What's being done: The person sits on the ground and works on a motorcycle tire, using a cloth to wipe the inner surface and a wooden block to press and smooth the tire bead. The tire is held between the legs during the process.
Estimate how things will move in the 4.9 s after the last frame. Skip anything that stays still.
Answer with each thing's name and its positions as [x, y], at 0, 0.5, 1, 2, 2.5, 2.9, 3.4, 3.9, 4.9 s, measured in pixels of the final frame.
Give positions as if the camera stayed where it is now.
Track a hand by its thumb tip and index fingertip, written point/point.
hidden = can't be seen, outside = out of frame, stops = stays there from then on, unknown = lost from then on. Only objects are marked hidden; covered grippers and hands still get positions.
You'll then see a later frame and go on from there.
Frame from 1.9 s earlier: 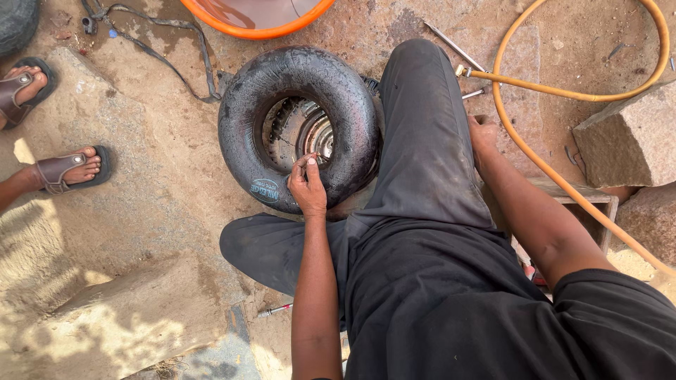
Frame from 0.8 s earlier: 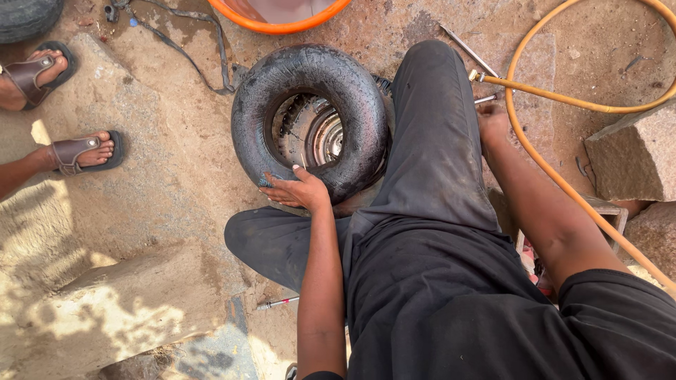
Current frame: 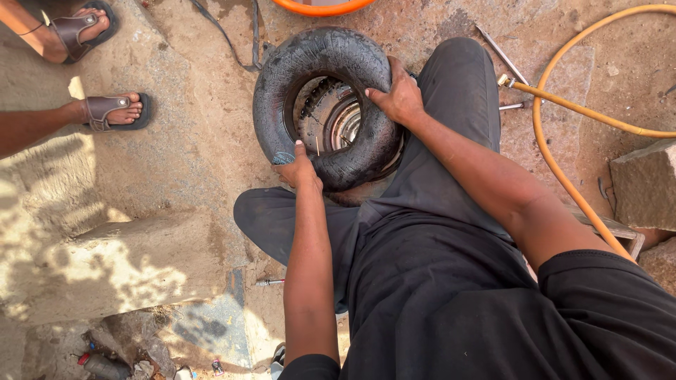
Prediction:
black rubber inner tube: [328, 109] [264, 95] [281, 112] [312, 122] [332, 127] [337, 134] [336, 142] [341, 148] [347, 153]
left hand: [298, 135]/[266, 167] [241, 134]/[142, 151] [233, 177]/[147, 151] [239, 151]/[241, 155] [260, 145]/[262, 163] [263, 141]/[269, 163] [267, 141]/[278, 166] [272, 144]/[283, 172] [280, 151]/[295, 179]
right hand: [360, 90]/[388, 48] [354, 113]/[352, 45] [365, 144]/[385, 32] [362, 89]/[404, 66] [375, 83]/[417, 86] [378, 87]/[416, 106] [379, 93]/[404, 119] [383, 100]/[403, 126] [381, 103]/[400, 128]

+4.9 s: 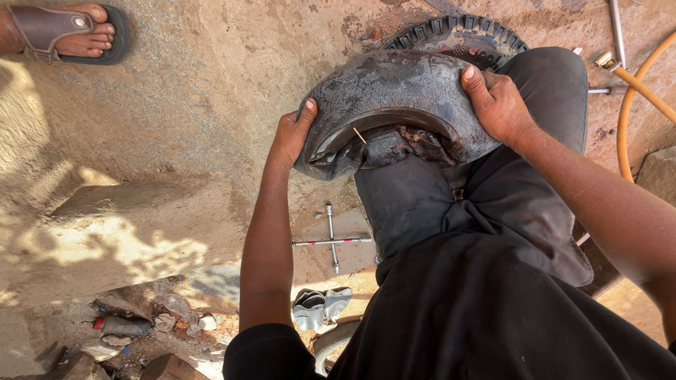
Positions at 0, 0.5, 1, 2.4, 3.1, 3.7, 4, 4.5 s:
black rubber inner tube: [397, 114] [398, 113] [399, 110] [408, 103] [401, 113] [408, 96] [403, 95] [410, 97]
left hand: [312, 102]/[317, 128] [314, 103]/[320, 128] [318, 102]/[327, 123] [266, 86]/[240, 105] [326, 171]/[310, 149] [308, 113]/[293, 109] [327, 125]/[337, 113] [320, 126]/[343, 111]
right hand: [467, 68]/[467, 93] [463, 67]/[465, 94] [461, 66]/[467, 90] [561, 86]/[550, 72] [515, 88]/[505, 88] [515, 81]/[528, 93] [492, 129]/[538, 86] [416, 161]/[399, 143]

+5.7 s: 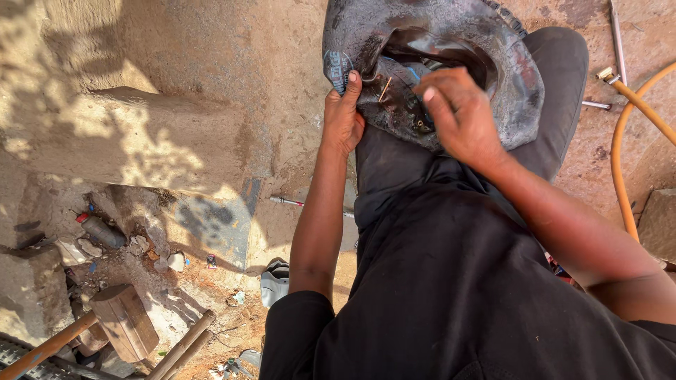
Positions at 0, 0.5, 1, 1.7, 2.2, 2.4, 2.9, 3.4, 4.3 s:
black rubber inner tube: [433, 65] [441, 51] [462, 62] [468, 68] [468, 71] [475, 72] [484, 80] stops
left hand: [353, 72]/[364, 69] [384, 78]/[388, 100] [395, 94]/[410, 95] [394, 96]/[402, 79] [400, 70]/[377, 62] [393, 67]/[385, 68] [383, 61]/[410, 64] [380, 52]/[394, 66] [424, 121]/[425, 120]
right hand: [428, 91]/[422, 85] [422, 64]/[461, 1] [432, 75]/[467, 9] [440, 75]/[463, 24] [422, 87]/[448, 91] [438, 82]/[455, 89] [432, 96]/[440, 87] [471, 77]/[459, 82] [507, 46]/[467, 36]

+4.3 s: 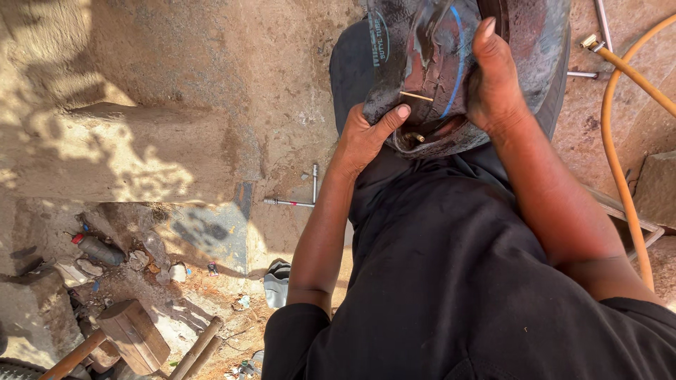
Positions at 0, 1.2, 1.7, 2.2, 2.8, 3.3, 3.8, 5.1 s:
black rubber inner tube: [459, 63] [403, 49] [378, 48] [378, 48] [382, 50] [387, 55] [393, 56] [398, 57]
red and grey cloth rag: hidden hidden [538, 255] [521, 252] [645, 236] [583, 156] [479, 127] [493, 135]
left hand: [407, 109]/[408, 107] [381, 84]/[376, 71] [338, 85]/[345, 73] [342, 80]/[341, 64] [355, 95]/[346, 71] [385, 109]/[376, 88] [409, 131]/[411, 125] [426, 130]/[423, 119]
right hand: [481, 24]/[441, 17] [398, 80]/[416, 19] [604, 192]/[625, 184] [532, 235]/[532, 236] outside [518, 156]/[547, 124] [387, 121]/[380, 103] [406, 113]/[402, 99]

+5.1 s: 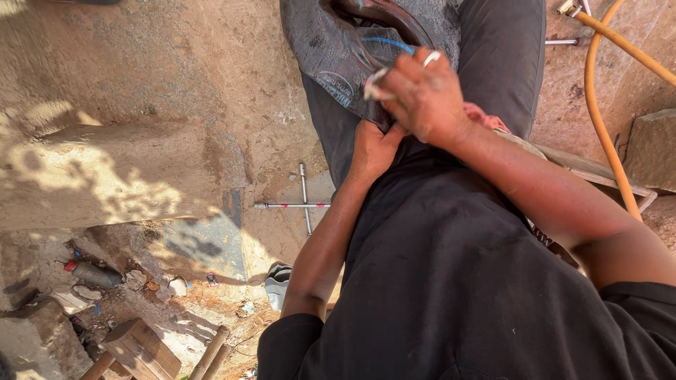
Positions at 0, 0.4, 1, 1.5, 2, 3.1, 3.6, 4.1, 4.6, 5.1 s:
red and grey cloth rag: [473, 116] [447, 91] [493, 119] [498, 133] [477, 117] [462, 109] [466, 108] [488, 112] stops
left hand: [407, 117]/[403, 106] [407, 109]/[407, 102] [351, 97]/[388, 86] [346, 103]/[381, 90] [352, 102]/[389, 87] [325, 105]/[380, 83] [352, 100]/[383, 82] [361, 97]/[385, 86] [355, 98]/[382, 82] [356, 99]/[383, 84]
right hand: [384, 103]/[378, 89] [416, 51]/[423, 41] [415, 136]/[414, 122] [423, 145]/[415, 127] [392, 97]/[379, 65] [381, 127]/[349, 111] [387, 97]/[371, 66] [422, 81]/[414, 59] [398, 93]/[396, 90] [400, 83]/[398, 78]

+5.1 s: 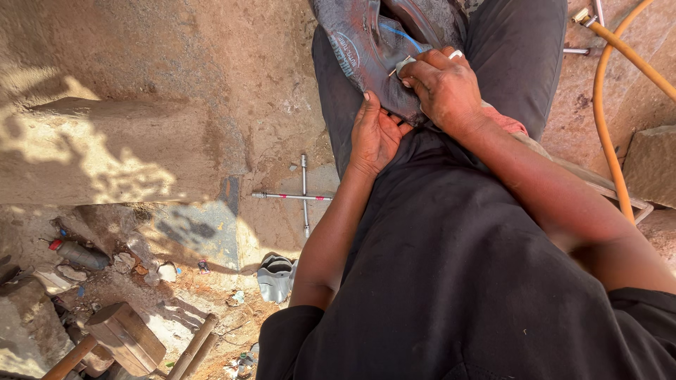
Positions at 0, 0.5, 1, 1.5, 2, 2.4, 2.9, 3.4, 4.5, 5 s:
red and grey cloth rag: [496, 118] [491, 119] [489, 119] [484, 121] [483, 116] [481, 115] [478, 112] [482, 117] [435, 87] [456, 105]
left hand: [366, 93]/[394, 80] [369, 91]/[399, 85] [368, 96]/[397, 91] [363, 97]/[395, 85] [351, 96]/[399, 83] [338, 99]/[398, 80] [341, 100]/[397, 83] [342, 98]/[397, 85] [371, 90]/[401, 79] [371, 92]/[399, 82]
right hand: [413, 79]/[411, 74] [405, 122]/[395, 120] [396, 111]/[386, 102] [398, 89]/[389, 76] [380, 99]/[372, 90] [373, 114]/[362, 104] [386, 60]/[384, 51] [384, 117]/[376, 106] [411, 86]/[387, 66] [455, 80]/[458, 66]

